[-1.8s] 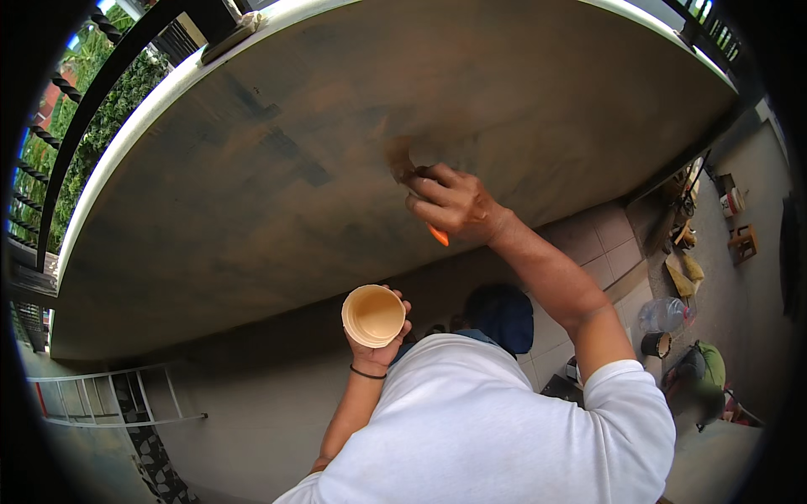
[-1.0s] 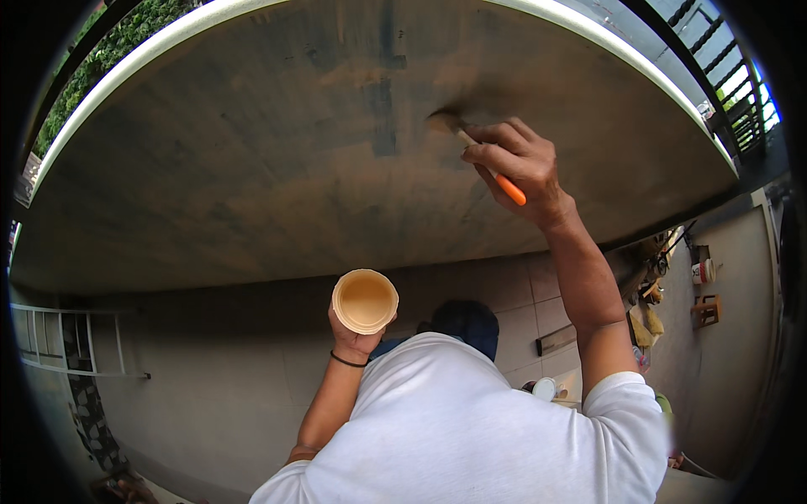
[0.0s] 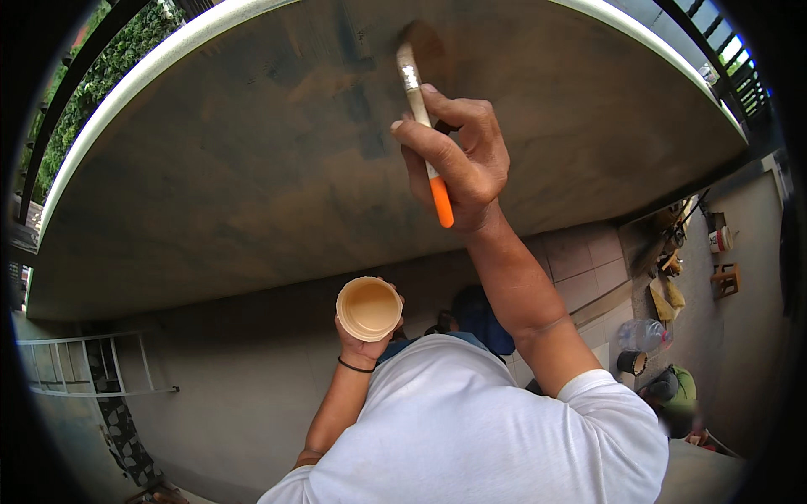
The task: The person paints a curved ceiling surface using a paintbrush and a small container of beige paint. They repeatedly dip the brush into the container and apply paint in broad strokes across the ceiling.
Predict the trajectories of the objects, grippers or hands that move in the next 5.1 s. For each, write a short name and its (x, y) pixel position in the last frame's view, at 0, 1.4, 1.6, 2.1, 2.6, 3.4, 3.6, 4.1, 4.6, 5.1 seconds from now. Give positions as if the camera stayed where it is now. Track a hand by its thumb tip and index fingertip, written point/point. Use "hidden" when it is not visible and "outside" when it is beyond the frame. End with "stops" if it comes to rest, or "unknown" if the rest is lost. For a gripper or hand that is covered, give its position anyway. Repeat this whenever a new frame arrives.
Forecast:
small beige paint cup: (369, 310) (346, 344) (341, 342) (362, 343) (374, 342) (364, 355) (367, 354) (363, 346) (354, 349) (353, 348)
paintbrush with orange-tipped handle: (424, 125) (566, 157) (494, 175) (598, 180) (608, 172) (557, 173) (485, 183) (445, 196) (536, 175) (575, 155)
left hand: (342, 293)/(378, 281) (326, 320)/(360, 304) (325, 320)/(359, 309) (351, 324)/(384, 306) (364, 320)/(397, 303) (353, 325)/(387, 316) (353, 321)/(389, 311) (348, 327)/(382, 310) (340, 331)/(373, 317) (338, 333)/(369, 317)
right hand: (407, 128)/(398, 129) (550, 150)/(553, 147) (483, 172)/(481, 168) (588, 170)/(590, 167) (592, 158)/(594, 155) (549, 156)/(553, 156) (478, 184)/(477, 184) (445, 200)/(441, 199) (525, 168)/(527, 165) (561, 145)/(564, 142)

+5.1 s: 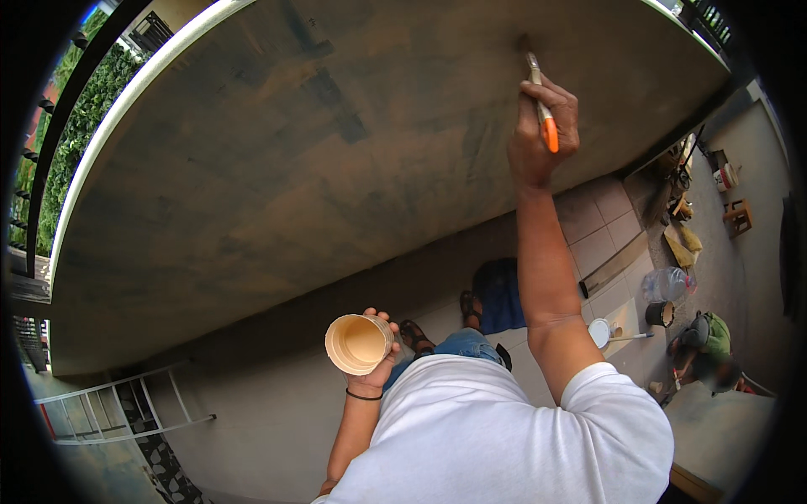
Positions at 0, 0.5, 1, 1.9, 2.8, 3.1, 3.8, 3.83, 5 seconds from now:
small beige paint cup: (358, 344) (361, 342) (365, 339) (367, 338) (390, 311) (388, 312) (391, 308) stops
paintbrush with orange-tipped handle: (540, 97) (572, 95) (505, 30) (417, 126) (393, 317) (386, 320) (410, 301) (411, 302) (422, 313)
left hand: (341, 332)/(370, 310) (339, 330)/(370, 308) (340, 319)/(372, 306) (337, 318)/(373, 303) (342, 297)/(372, 285) (339, 298)/(366, 287) (340, 297)/(370, 284) stops
right hand: (524, 91)/(524, 85) (548, 89)/(548, 83) (485, 39)/(486, 38) (415, 134)/(407, 138) (393, 328)/(387, 319) (394, 324)/(378, 318) (408, 304)/(410, 292) (406, 308)/(407, 295) (411, 319)/(416, 308)

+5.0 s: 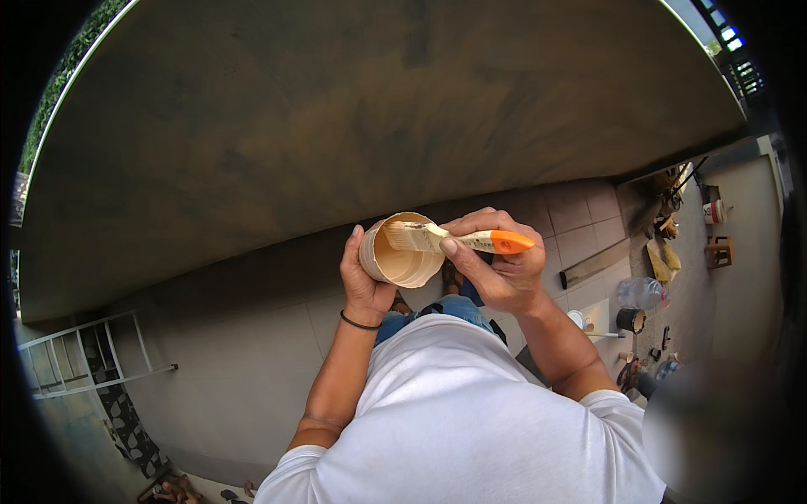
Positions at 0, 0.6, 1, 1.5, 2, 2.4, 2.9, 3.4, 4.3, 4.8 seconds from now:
small beige paint cup: (402, 249) (398, 242) (371, 246) (340, 272) (325, 282) (329, 278) (353, 263) (337, 281) (326, 283) (329, 279)
paintbrush with orange-tipped handle: (458, 239) (459, 220) (524, 118) (526, 98) (545, 109) (540, 109) (406, 121) (395, 122) (580, 66) (623, 53)
left hand: (352, 227)/(386, 220) (356, 222)/(387, 210) (343, 230)/(383, 214) (323, 253)/(357, 236) (312, 264)/(344, 247) (323, 256)/(351, 240) (349, 242)/(376, 227) (329, 263)/(357, 246) (313, 266)/(345, 248) (314, 261)/(348, 243)
right hand: (444, 245)/(453, 234) (495, 202)/(478, 215) (546, 130)/(543, 128) (512, 93)/(526, 89) (535, 103)/(542, 102) (528, 104)/(535, 100) (410, 126)/(415, 117) (403, 120)/(403, 112) (570, 54)/(580, 50) (614, 43)/(622, 40)

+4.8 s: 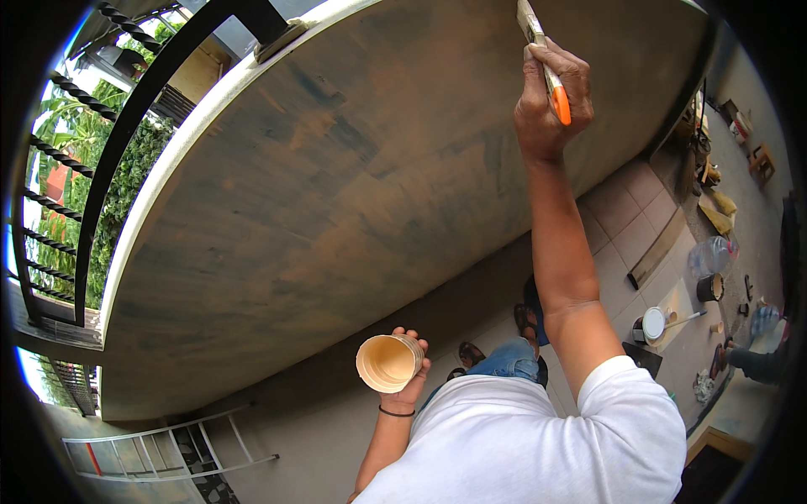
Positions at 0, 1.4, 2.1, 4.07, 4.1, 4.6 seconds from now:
small beige paint cup: (388, 363) (397, 356) (399, 358) (412, 351) stops
paintbrush with orange-tipped handle: (542, 55) (372, 137) (401, 141) (548, 117) (514, 132) (612, 56)
left hand: (372, 351)/(398, 329) (379, 349)/(405, 325) (378, 351)/(405, 327) (404, 333)/(428, 311) stops
right hand: (530, 51)/(533, 44) (374, 129)/(366, 134) (397, 145)/(389, 146) (532, 121)/(534, 116) (507, 135)/(507, 129) (594, 48)/(595, 42)

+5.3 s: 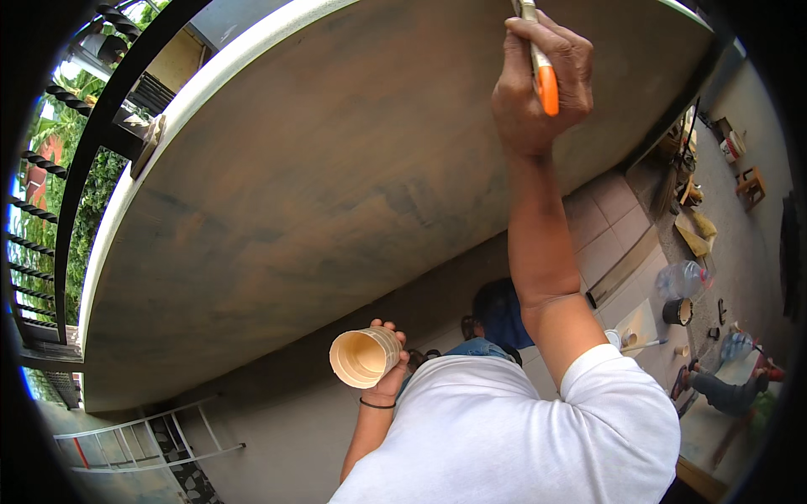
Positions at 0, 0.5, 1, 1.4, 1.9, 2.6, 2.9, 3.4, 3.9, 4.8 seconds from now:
small beige paint cup: (364, 357) (361, 360) (356, 367) (356, 367) (356, 370) (350, 390) (334, 397) (334, 392) (339, 383) (346, 377)
paintbrush with orange-tipped handle: (533, 38) (440, 43) (545, 23) (538, 30) (559, 79) (447, 178) (371, 223) (344, 245) (342, 257) (541, 153)
left hand: (351, 343)/(375, 321) (346, 345)/(371, 324) (341, 354)/(367, 332) (347, 354)/(368, 332) (346, 357)/(367, 333) (338, 375)/(362, 354) (319, 374)/(345, 363) (320, 368)/(346, 359) (328, 359)/(354, 352) (339, 355)/(366, 343)
right hand: (512, 24)/(515, 18) (420, 45)/(430, 35) (531, 9)/(537, 12) (528, 25)/(528, 22) (532, 68)/(537, 67) (442, 174)/(436, 171) (367, 228)/(365, 227) (347, 243)/(341, 247) (345, 260)/(340, 264) (529, 149)/(531, 148)

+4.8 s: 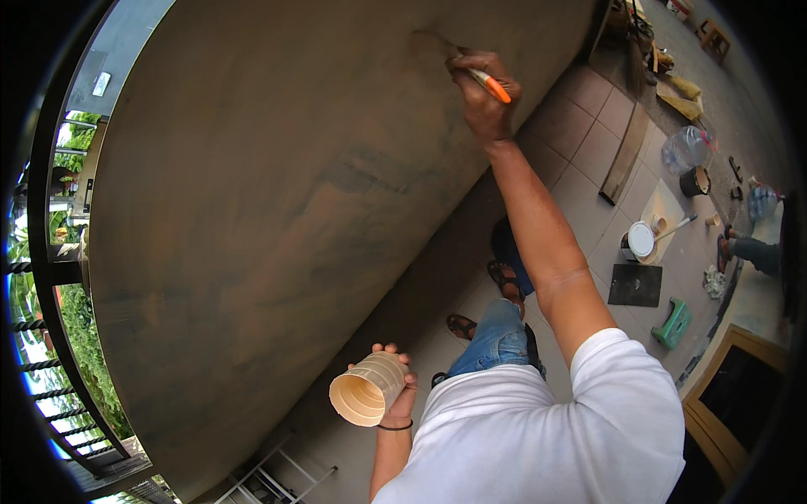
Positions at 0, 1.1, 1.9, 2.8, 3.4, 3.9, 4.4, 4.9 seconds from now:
small beige paint cup: (367, 389) (398, 364) (396, 356) (416, 358) (418, 370) (417, 374) (414, 379) (415, 382)
paintbrush with orange-tipped handle: (467, 67) (461, 90) (482, 190) (416, 448) (398, 409) (398, 414) (402, 433) (411, 428)
left hand: (352, 369)/(373, 348) (385, 337)/(410, 313) (388, 336)/(410, 314) (373, 353)/(397, 335) (370, 365)/(395, 352) (367, 367)/(395, 353) (369, 370)/(389, 362) (372, 370)/(391, 364)
right hand: (451, 69)/(451, 66) (453, 98)/(454, 95) (481, 184)/(480, 184) (412, 451)/(409, 447) (399, 417)/(392, 407) (393, 420)/(391, 407) (395, 435)/(396, 436) (402, 426)/(398, 430)

